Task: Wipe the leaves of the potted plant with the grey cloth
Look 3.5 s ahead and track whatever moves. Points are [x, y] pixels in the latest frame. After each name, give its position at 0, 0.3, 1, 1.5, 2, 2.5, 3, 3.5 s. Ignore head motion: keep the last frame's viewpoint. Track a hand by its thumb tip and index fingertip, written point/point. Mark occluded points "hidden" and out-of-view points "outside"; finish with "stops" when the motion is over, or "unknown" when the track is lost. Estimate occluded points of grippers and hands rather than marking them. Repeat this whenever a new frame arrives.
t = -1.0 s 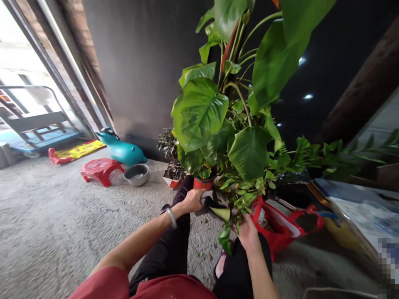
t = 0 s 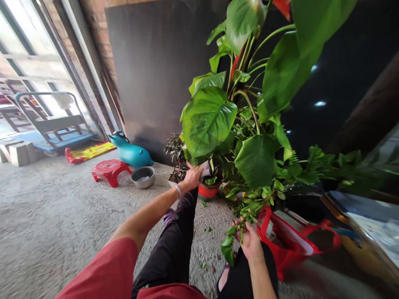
grey cloth with black and yellow-green trim: [209, 170] [222, 211] [264, 137] [263, 174] [223, 193] [202, 202] [210, 178] [240, 177]
left hand: [198, 181]/[203, 176] [211, 198]/[217, 195] [235, 151]/[240, 143] [236, 170]/[243, 163] unknown

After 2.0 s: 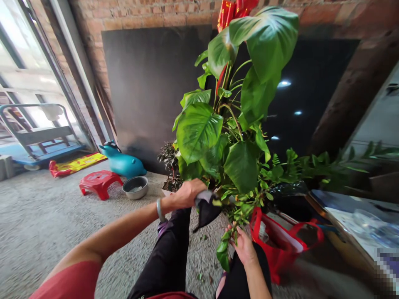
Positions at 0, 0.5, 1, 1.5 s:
grey cloth with black and yellow-green trim: [215, 195] [197, 206] [203, 183] [229, 179]
trailing leafy plant stem: [231, 232] [231, 231] [228, 230] [226, 224]
right hand: [237, 226]/[235, 224] [236, 226]/[234, 225] [238, 222]/[232, 225] [238, 217]/[230, 218]

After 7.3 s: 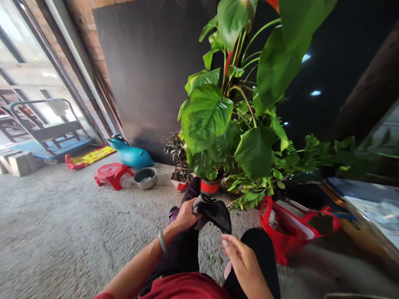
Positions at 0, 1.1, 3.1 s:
grey cloth with black and yellow-green trim: [213, 213] [240, 241] [230, 204]
left hand: [200, 217]/[201, 211] [234, 267]/[232, 253] [186, 170]/[183, 170]
right hand: [219, 245]/[219, 241] [235, 253]/[234, 250] [240, 194]/[239, 195]

